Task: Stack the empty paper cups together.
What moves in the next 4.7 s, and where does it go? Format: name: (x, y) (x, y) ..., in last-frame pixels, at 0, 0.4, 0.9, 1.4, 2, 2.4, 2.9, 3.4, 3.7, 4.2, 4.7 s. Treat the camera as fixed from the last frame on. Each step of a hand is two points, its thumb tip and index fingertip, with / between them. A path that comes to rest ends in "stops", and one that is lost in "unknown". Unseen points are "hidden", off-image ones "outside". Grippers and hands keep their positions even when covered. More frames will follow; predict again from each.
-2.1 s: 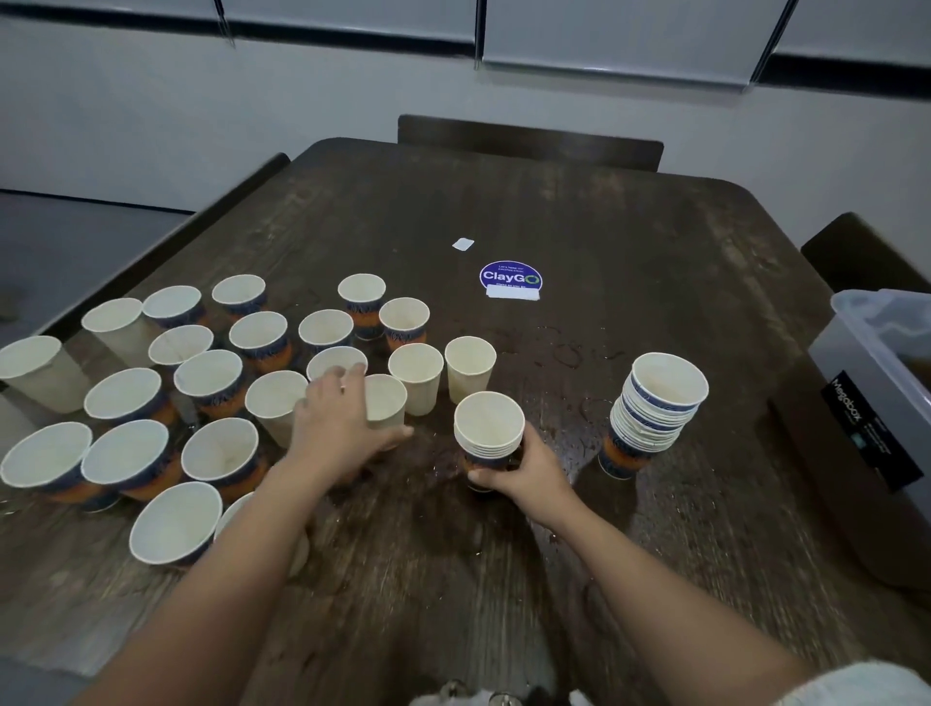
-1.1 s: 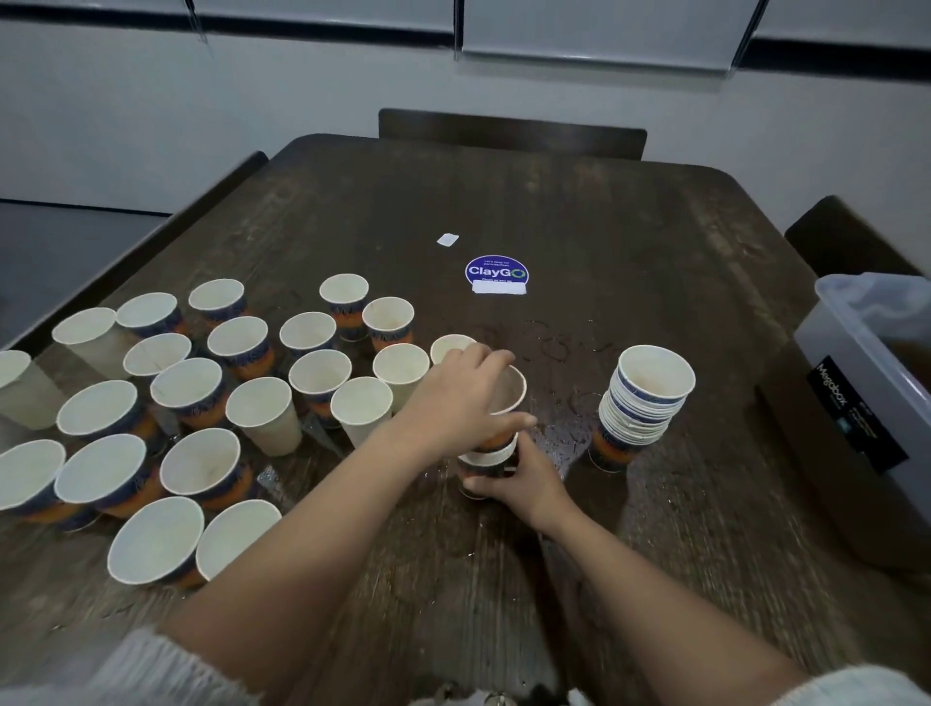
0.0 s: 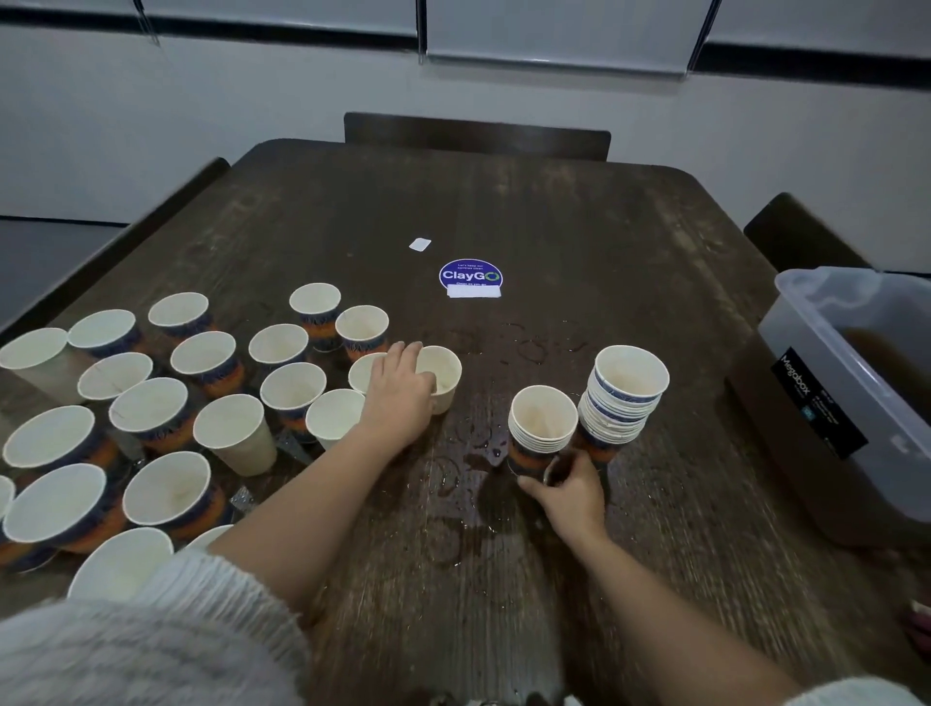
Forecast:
white paper cup: (438, 377) (442, 411) (451, 452) (446, 458) (445, 452) (447, 435) (445, 457) (447, 415) (427, 438) (424, 463) (406, 498)
white paper cup: (336, 419) (336, 419) (349, 431) (364, 432) (437, 415) (440, 394) (432, 423) hidden hidden hidden hidden
white paper cup: (365, 374) (365, 374) (365, 374) (365, 374) (365, 374) (384, 390) (403, 360) (436, 375) (407, 392) (402, 427) hidden
white paper cup: (236, 434) (236, 434) (236, 434) (236, 434) (236, 434) (236, 434) (236, 434) (236, 434) (236, 434) (259, 449) (360, 425)
left hand: (434, 394)/(431, 383) (434, 405)/(428, 401) (382, 416)/(348, 370) (387, 440)/(358, 389) (471, 410)/(448, 375) (390, 367)/(389, 346) (394, 339)/(389, 345) (446, 371)/(445, 379) (377, 351)/(369, 347) (254, 431)/(249, 425) (357, 399)/(354, 394)
right hand: (519, 481)/(549, 462) (466, 500)/(482, 486) (432, 471)/(462, 413) (428, 480)/(457, 422) (406, 460)/(433, 399) (423, 444)/(451, 393) (421, 465)/(448, 420) (411, 421)/(441, 380) (401, 436)/(431, 397) (400, 463)/(434, 414) (377, 510)/(407, 451)

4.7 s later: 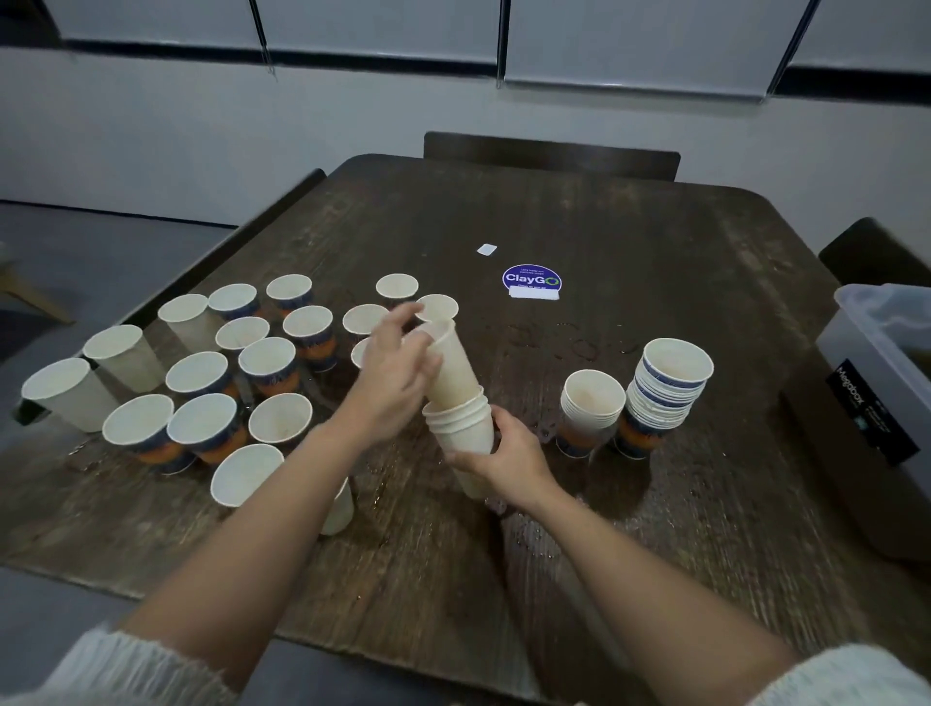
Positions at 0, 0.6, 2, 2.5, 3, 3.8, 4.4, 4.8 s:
white paper cup: (467, 448) (502, 485) (502, 412) (596, 365) (593, 386) hidden hidden hidden
white paper cup: (447, 364) (490, 430) hidden hidden hidden hidden hidden hidden
white paper cup: (336, 507) (330, 524) (492, 377) (583, 333) hidden hidden hidden hidden
blue-orange paper cup: (247, 479) (247, 479) (247, 479) (247, 479) (247, 479) (247, 479) (281, 478) (381, 328)
blue-orange paper cup: (282, 425) (282, 425) (282, 425) (282, 425) (282, 425) (282, 425) (289, 416) (342, 410)
left hand: (442, 351)/(433, 354) (329, 513)/(356, 417) (532, 326)/(513, 327) (532, 357)/(527, 315) (577, 395)/(576, 358) (317, 393)/(331, 379) (258, 409)/(279, 409) (333, 342)/(339, 353)
right hand: (444, 453)/(470, 412) (479, 494)/(510, 443) (461, 407)/(493, 361) (559, 375)/(628, 347) (571, 416)/(630, 382) (366, 414)/(354, 404) (281, 465)/(321, 458) (426, 312)/(425, 347)

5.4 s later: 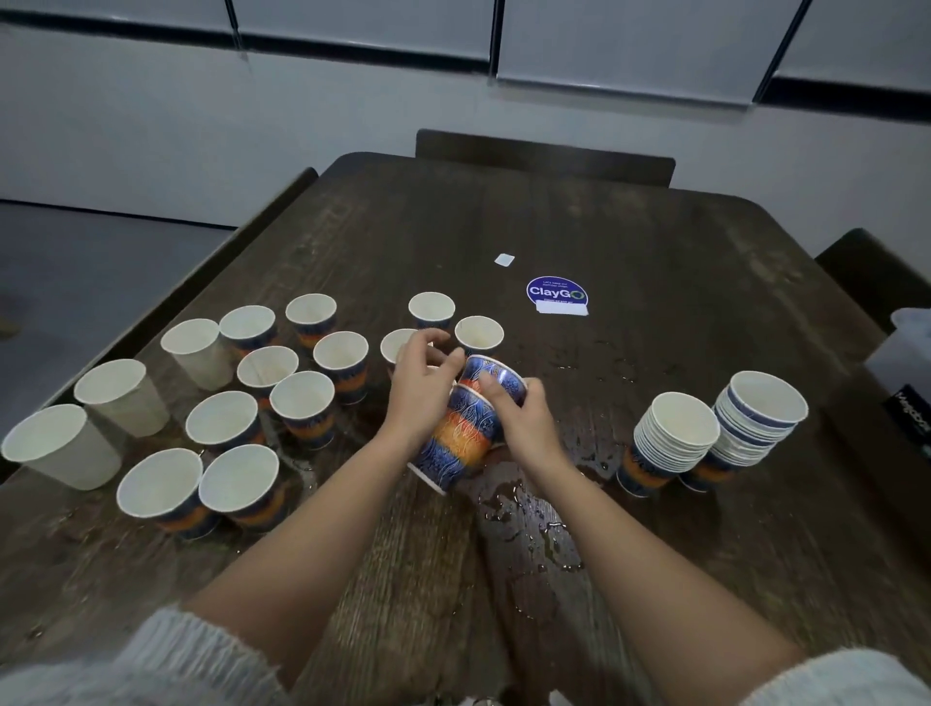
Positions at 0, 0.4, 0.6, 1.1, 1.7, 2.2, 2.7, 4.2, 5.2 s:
short stack of blue-orange paper cups: (663, 448) (663, 448) (663, 448) (663, 448) (663, 448) (663, 448) (663, 448) (663, 448) (701, 446)
blue-orange paper cup: (490, 386) (437, 352) hidden hidden hidden hidden hidden hidden hidden
blue-orange paper cup: (452, 440) (431, 407) (397, 394) (392, 430) (414, 406) (418, 428) (420, 426) (398, 437) (540, 445)
blue-orange paper cup: (429, 400) (429, 400) (429, 400) (472, 363) (428, 370) hidden hidden hidden hidden
blue-orange paper cup: (479, 338) (479, 338) (479, 338) (479, 338) (479, 338) (478, 346) (452, 350) hidden hidden
blue-orange paper cup: (399, 349) (399, 349) (399, 349) (399, 349) (399, 349) (399, 349) (399, 349) (425, 355) hidden
left hand: (459, 343)/(455, 336) (454, 346)/(437, 329) (404, 334)/(394, 344) (427, 386)/(392, 373) (453, 392)/(431, 333) (457, 414)/(431, 381) (460, 408)/(405, 359) (439, 422)/(381, 371) (568, 443)/(535, 386)
right hand: (478, 373)/(497, 386) (470, 343)/(449, 343) (463, 355)/(456, 354) (480, 363)/(481, 380) (438, 361)/(429, 387) (482, 376)/(480, 377) (473, 323)/(466, 322) (447, 329)/(447, 347) (647, 428)/(660, 402)

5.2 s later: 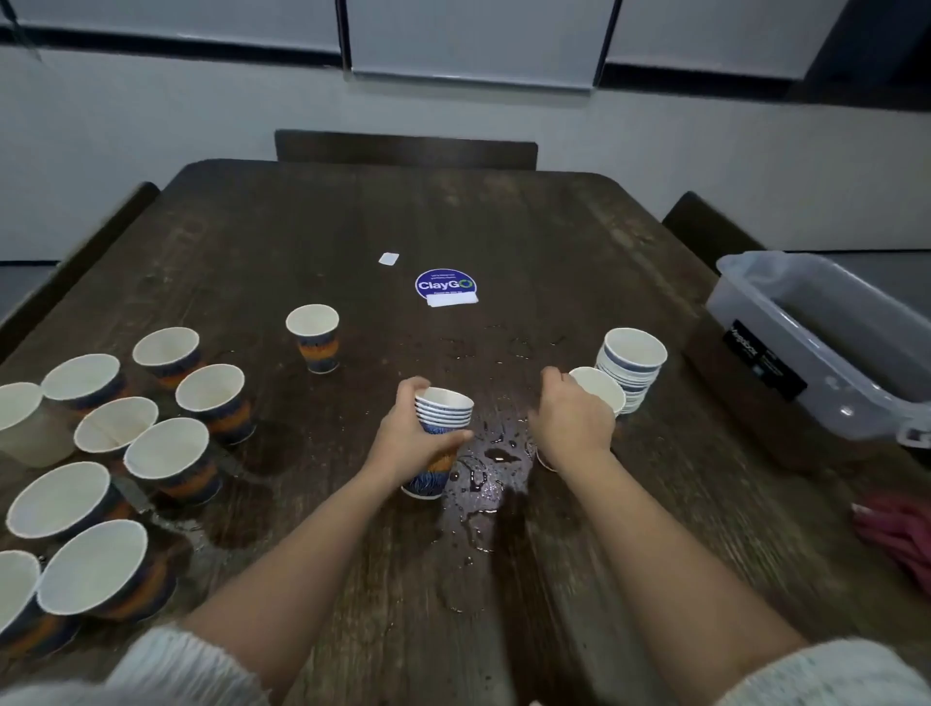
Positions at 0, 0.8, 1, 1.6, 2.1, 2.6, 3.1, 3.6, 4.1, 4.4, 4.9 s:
short stack of blue-orange paper cups: (589, 408) (617, 297) (664, 294) (621, 335) (634, 342) stops
blue-orange paper cup: (436, 444) (521, 431) (545, 425) (555, 432) (537, 438) stops
blue-orange paper cup: (316, 339) (316, 339) (316, 339) (316, 339) (316, 339) (316, 339) (328, 339) (397, 332) (555, 363) (548, 403) hidden
blue-orange paper cup: (217, 403) (217, 403) (217, 403) (217, 403) (217, 403) (200, 395) (246, 392) (346, 341) (466, 327) (507, 323) (550, 386)
left hand: (470, 433)/(430, 384) (539, 448)/(506, 390) (554, 449)/(525, 385) (566, 458)/(530, 379) (492, 438)/(459, 366) (265, 382)/(235, 353) (240, 379)/(236, 375) (328, 329)/(329, 328) (454, 314)/(455, 315) (497, 310)/(497, 314) (540, 382)/(539, 383)
right hand: (540, 402)/(547, 375) (616, 306)/(624, 285) (663, 298)/(671, 268) (620, 374)/(616, 370) (534, 347)/(533, 339) (339, 348)/(335, 339) (330, 358)/(332, 354) (404, 305)/(396, 281) (562, 365)/(561, 354) (554, 428)/(555, 411) (575, 433)/(608, 361)

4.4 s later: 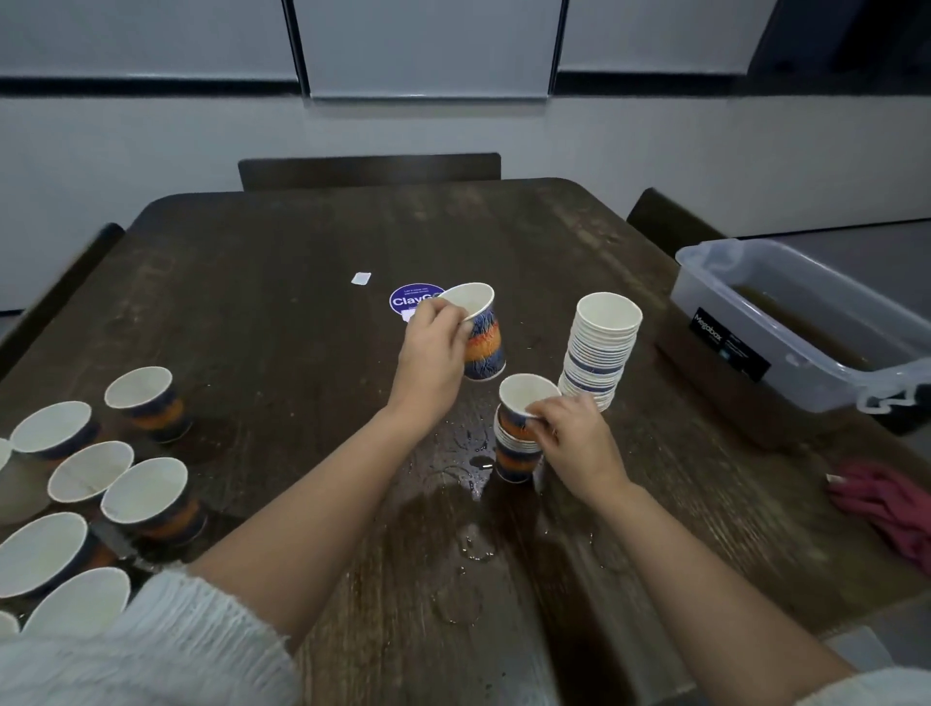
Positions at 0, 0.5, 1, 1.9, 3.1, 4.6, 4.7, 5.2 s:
blue-orange paper cup: (474, 332) (526, 390) (523, 416) hidden hidden hidden hidden hidden
blue-orange paper cup: (154, 502) (154, 502) (154, 502) (154, 502) (229, 434) hidden hidden hidden
blue-orange paper cup: (79, 606) (79, 606) (79, 606) (110, 602) (240, 507) (268, 482) (275, 490) (277, 462)
blue-orange paper cup: outside outside outside outside outside (53, 585) (102, 508) (236, 443)
left hand: (462, 320)/(463, 324) (512, 387)/(511, 388) (522, 458)/(510, 389) (135, 554)/(91, 562) (261, 463)/(168, 407) (83, 549)/outside (120, 466)/(37, 454) (267, 421)/(226, 401)
right hand: (531, 430)/(531, 414) (551, 433)/(575, 359) (544, 449)/(541, 403) (214, 485)/(179, 462) (231, 409)/(247, 432) (262, 536)/(277, 460) (276, 543)/(280, 468) (238, 519)/(257, 436)

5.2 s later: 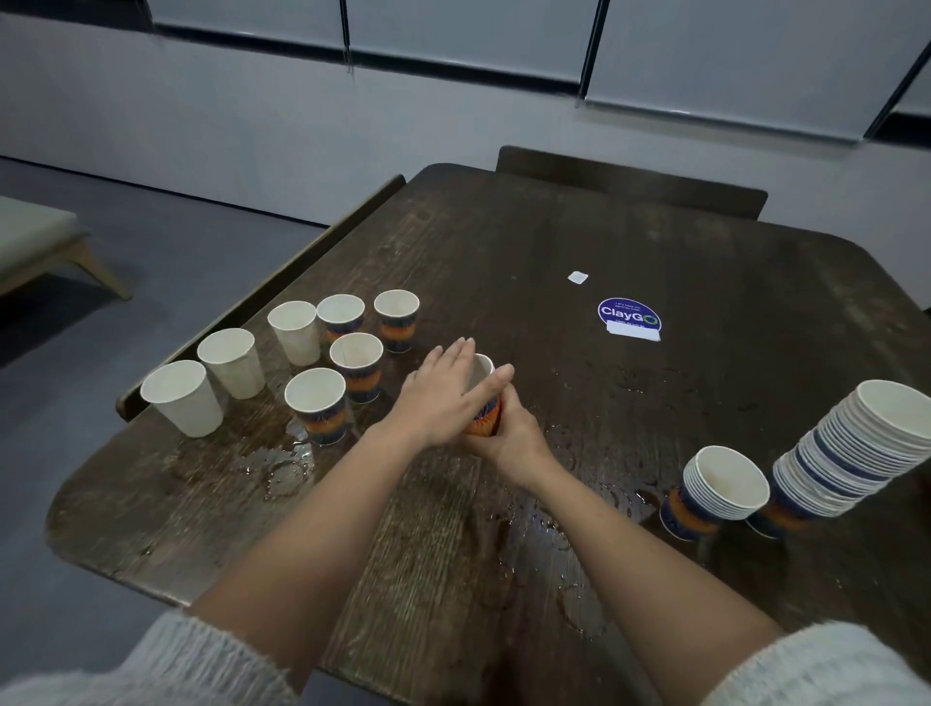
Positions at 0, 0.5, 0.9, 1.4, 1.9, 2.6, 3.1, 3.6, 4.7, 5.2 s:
blue-orange paper cup: (482, 405) (474, 410) (476, 415) (481, 430) (529, 409) (768, 454) (730, 483) hidden hidden hidden
blue-orange paper cup: (320, 405) (324, 401) (331, 408) (423, 356) (538, 378) hidden hidden hidden hidden hidden
white paper cup: (183, 397) (183, 397) (183, 397) (183, 397) (183, 397) (183, 397) (183, 397) (183, 397) (186, 393) (227, 382)
white paper cup: (233, 362) (233, 362) (233, 362) (233, 362) (233, 362) (233, 362) (233, 362) (233, 362) (239, 362) (275, 306)
left hand: (511, 367)/(469, 339) (373, 377)/(324, 337) (350, 409)/(312, 395) (433, 349)/(392, 314) (557, 388)/(516, 350) (800, 490)/(779, 376) (766, 510)/(740, 427) (631, 486)/(621, 423) (212, 405)/(169, 365) (245, 383)/(209, 338)
right hand: (447, 434)/(478, 377) (454, 443)/(488, 392) (458, 449)/(489, 398) (466, 467)/(492, 417) (500, 444)/(529, 398) (712, 466)/(768, 438) (681, 517)/(710, 504) (614, 517)/(623, 517) (245, 366)/(230, 337) (245, 286)/(264, 306)

